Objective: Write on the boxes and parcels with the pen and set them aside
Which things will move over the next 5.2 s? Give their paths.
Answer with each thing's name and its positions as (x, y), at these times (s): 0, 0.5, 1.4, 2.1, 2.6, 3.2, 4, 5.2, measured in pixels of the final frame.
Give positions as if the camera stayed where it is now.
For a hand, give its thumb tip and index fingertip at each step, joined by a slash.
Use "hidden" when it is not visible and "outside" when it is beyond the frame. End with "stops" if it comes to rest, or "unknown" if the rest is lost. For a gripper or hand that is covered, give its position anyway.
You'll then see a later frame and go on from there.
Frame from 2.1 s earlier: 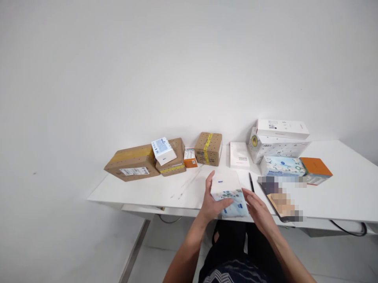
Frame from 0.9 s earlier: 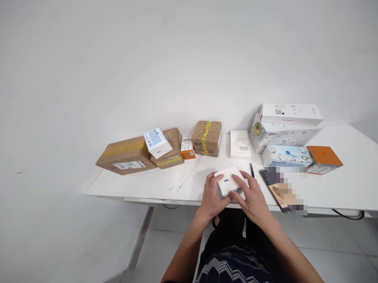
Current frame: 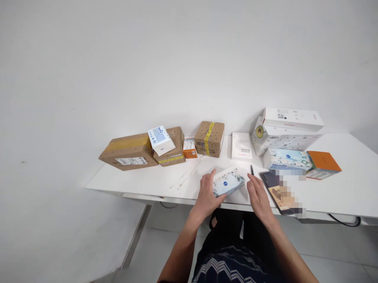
small white and blue tissue pack: (228, 182) (222, 183) (233, 181) (236, 182) (231, 179) (227, 178) (225, 177) (235, 179)
black pen: (252, 171) (252, 171) (257, 183) (279, 183) (254, 173) (252, 175) (248, 175) (248, 183)
smartphone in a patterned case: (281, 193) (281, 193) (281, 193) (281, 193) (281, 193) (281, 193) (281, 193) (275, 187)
left hand: (224, 195)/(215, 170) (220, 194)/(202, 171) (229, 194)/(228, 181) (242, 201)/(245, 194) (240, 194)/(243, 188) (235, 190)/(238, 186) (235, 191)/(237, 187) (236, 193)/(239, 187)
right hand: (248, 182)/(246, 173) (241, 185)/(238, 176) (258, 182)/(252, 180) (269, 173)/(258, 167) (238, 168)/(234, 171) (235, 172)/(234, 178) (232, 172)/(232, 178) (268, 190)/(280, 181)

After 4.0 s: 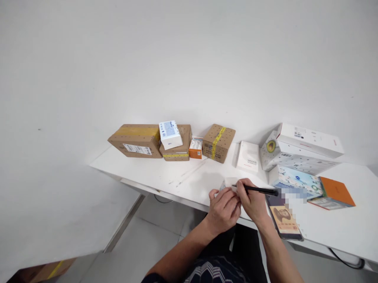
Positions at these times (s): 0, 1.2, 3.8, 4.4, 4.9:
small white and blue tissue pack: (229, 186) (239, 189) hidden hidden (238, 188)
black pen: (256, 189) (250, 196) stops
smartphone in a patterned case: (284, 215) (278, 207) (246, 223) (247, 223) (275, 227)
right hand: (239, 182)/(237, 188) (270, 208)/(284, 201) (253, 209)/(231, 202) (254, 209)/(233, 203) (287, 216)/(260, 204)

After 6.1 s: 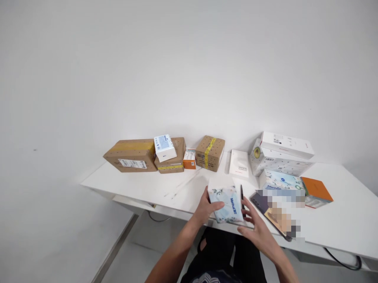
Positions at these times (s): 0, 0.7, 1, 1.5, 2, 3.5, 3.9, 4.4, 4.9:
small white and blue tissue pack: (225, 201) (244, 162) (244, 156) stops
small orange printed carton: (190, 160) (190, 160) (190, 160) (191, 159) (215, 198) (228, 203) (227, 204) (225, 207) (225, 215)
left hand: (225, 204)/(219, 190) (204, 194)/(204, 188) (198, 170)/(192, 161) (197, 166)/(193, 159) (220, 216)/(207, 186) (222, 220)/(224, 209) (217, 207)/(214, 191) (220, 205)/(216, 193) (224, 223)/(221, 192)
right hand: (240, 221)/(244, 197) (249, 171)/(251, 168) (247, 199)/(247, 197) (248, 216)/(245, 213) (235, 215)/(231, 208) (237, 208)/(235, 209) (234, 206)/(233, 201) (233, 208)/(236, 197) (235, 206)/(224, 208)

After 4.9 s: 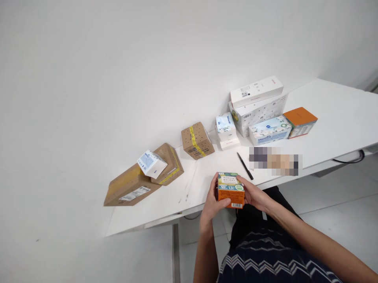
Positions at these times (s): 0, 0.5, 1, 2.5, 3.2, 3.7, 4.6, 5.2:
black pen: (245, 166) (245, 166) (245, 166) (267, 162) (243, 165) (241, 163) (236, 165) (246, 155)
small orange printed carton: (230, 190) (224, 186) (225, 181) (228, 175) (223, 168) (222, 167) (221, 167) (224, 169)
left hand: (230, 200)/(218, 174) (221, 185)/(213, 174) (229, 188)/(208, 170) (233, 190)/(236, 184) (229, 181)/(230, 173) stops
right hand: (236, 177)/(229, 184) (238, 178)/(231, 181) (236, 182)/(230, 184) (262, 156)/(264, 161) (228, 165)/(227, 167) (226, 167)/(229, 170) (225, 168)/(228, 171) (241, 162)/(243, 167)

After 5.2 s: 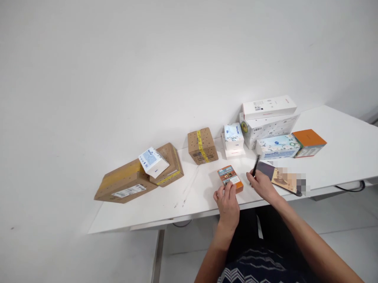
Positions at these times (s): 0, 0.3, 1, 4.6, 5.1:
black pen: (255, 167) (243, 174) (245, 177) stops
smartphone in a patterned case: (281, 178) (281, 178) (273, 176) (244, 194) (248, 189)
small orange printed carton: (230, 178) (230, 179) (231, 180) (223, 175) (223, 175)
right hand: (247, 173)/(249, 179) (244, 183)/(245, 183) (273, 181)/(273, 170) (247, 183)/(228, 185) (252, 179)/(232, 181)

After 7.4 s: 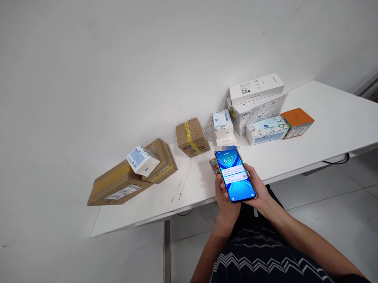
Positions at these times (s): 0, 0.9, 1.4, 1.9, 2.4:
smartphone in a patterned case: (234, 175) (259, 163) (266, 166) stops
small orange printed carton: (214, 165) (218, 168) (226, 186) (280, 124) (275, 115)
left hand: (236, 187)/(230, 179) (227, 176)/(219, 169) (219, 194)/(215, 179) (210, 172)/(202, 163) (204, 141)/(189, 135)
right hand: (238, 165)/(220, 167) (256, 167)/(256, 159) (236, 187)/(229, 161) (285, 136)/(300, 109) (293, 132)/(297, 123)

